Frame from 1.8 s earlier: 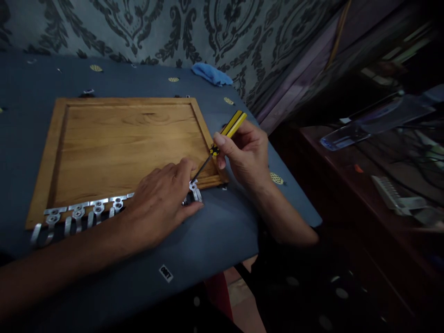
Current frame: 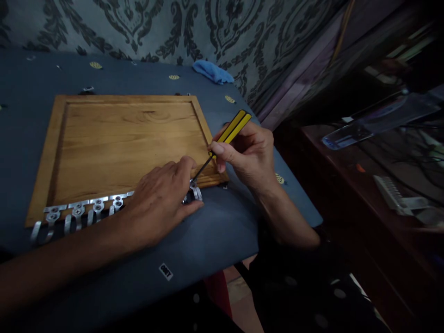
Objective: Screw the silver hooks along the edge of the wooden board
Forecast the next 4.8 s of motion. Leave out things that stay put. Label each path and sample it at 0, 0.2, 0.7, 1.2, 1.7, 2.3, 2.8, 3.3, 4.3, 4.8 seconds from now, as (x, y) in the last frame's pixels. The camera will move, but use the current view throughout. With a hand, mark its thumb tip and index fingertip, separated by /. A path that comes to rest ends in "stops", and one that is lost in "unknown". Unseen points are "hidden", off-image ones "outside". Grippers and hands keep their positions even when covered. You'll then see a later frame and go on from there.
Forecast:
yellow and black screwdriver: (223, 142) (222, 140) (222, 140) (234, 139) (225, 142) (224, 145) (222, 141) (245, 130) (224, 143) (226, 143)
right hand: (206, 144)/(215, 143) (205, 141)/(214, 141) (204, 142)/(212, 141) (216, 135)/(224, 140) (205, 144)/(217, 147) (212, 156)/(210, 148) (202, 148)/(208, 144) (225, 126)/(223, 131) (204, 148)/(212, 147) (215, 143)/(215, 139)

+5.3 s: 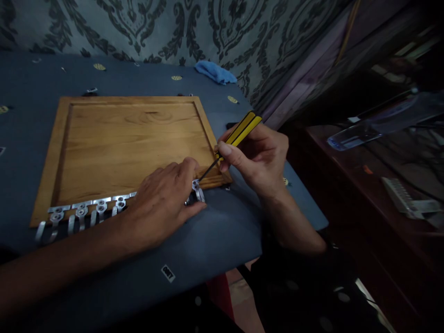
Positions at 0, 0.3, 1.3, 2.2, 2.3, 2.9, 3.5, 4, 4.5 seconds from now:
left hand: (197, 202)/(196, 179) (196, 201)/(196, 179) (148, 155)/(148, 150) (70, 92)/(61, 81) (75, 87)/(67, 74) (65, 79)/(57, 69) (58, 96)/(51, 88) (67, 111)/(63, 100) (49, 121)/(42, 108)

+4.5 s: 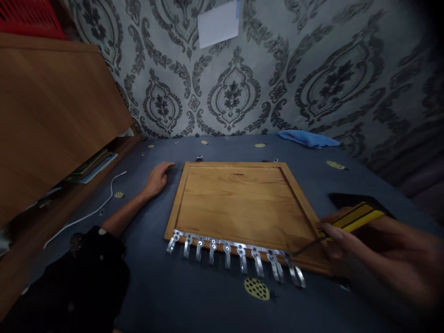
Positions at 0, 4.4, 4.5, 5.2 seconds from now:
yellow and black screwdriver: (338, 228) (342, 231) (344, 230) (346, 233)
left hand: (176, 173)/(175, 166) (167, 196)/(166, 197) (171, 193)/(168, 195) (222, 218)/(214, 220)
right hand: (316, 226)/(328, 234) (320, 231)/(327, 229) (320, 232)/(327, 227) (319, 235)/(325, 227)

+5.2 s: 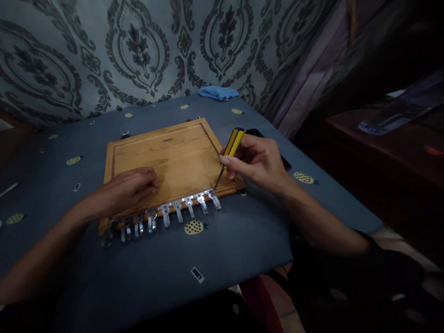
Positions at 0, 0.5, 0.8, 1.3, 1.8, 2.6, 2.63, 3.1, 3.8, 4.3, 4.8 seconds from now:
left hand: (156, 187)/(152, 192) (158, 186)/(156, 190) (160, 187)/(157, 191) (160, 187)/(157, 190) (181, 180)/(175, 184) (201, 181)/(197, 189) (201, 181)/(197, 189) (201, 182)/(196, 186) (207, 183)/(202, 188) (212, 190)/(207, 196) (213, 191)/(206, 197)

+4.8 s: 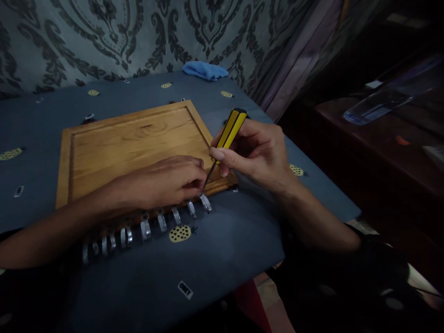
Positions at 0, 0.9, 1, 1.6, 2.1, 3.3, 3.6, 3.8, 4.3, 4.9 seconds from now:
yellow and black screwdriver: (224, 145) (223, 145) (224, 146) (223, 148) (223, 149) (230, 153) (228, 152) (228, 151) (228, 153) (226, 158)
left hand: (201, 190)/(193, 197) (201, 183)/(196, 186) (196, 195)/(199, 184) (206, 216)/(206, 179) (205, 211)/(207, 174) (204, 209)/(201, 185) stops
right hand: (205, 159)/(212, 148) (203, 160)/(214, 149) (203, 160)/(213, 148) (202, 162)/(211, 152) (202, 166)/(211, 156) (206, 164)/(218, 160) (204, 163)/(217, 159) (204, 164)/(215, 159) (201, 167)/(216, 159) (202, 175)/(217, 163)

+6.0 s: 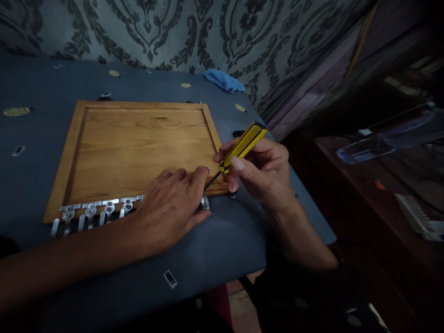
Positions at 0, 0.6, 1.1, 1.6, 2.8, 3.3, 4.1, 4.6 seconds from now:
yellow and black screwdriver: (234, 154) (239, 156) (238, 156) (238, 156) (240, 160) (243, 157) (245, 149) hidden
left hand: (201, 205)/(204, 182) (202, 206)/(204, 184) (202, 206)/(205, 184) (202, 207)/(205, 182) (266, 160)/(259, 168) (252, 161)/(254, 159) (234, 163)/(246, 153) (234, 159)/(243, 143)
right hand: (230, 162)/(220, 150) (234, 161)/(227, 154) (237, 160)/(224, 148) (236, 163)/(224, 149) (218, 188)/(229, 186) (221, 198)/(207, 180) (212, 204)/(204, 201) (212, 202)/(198, 201)

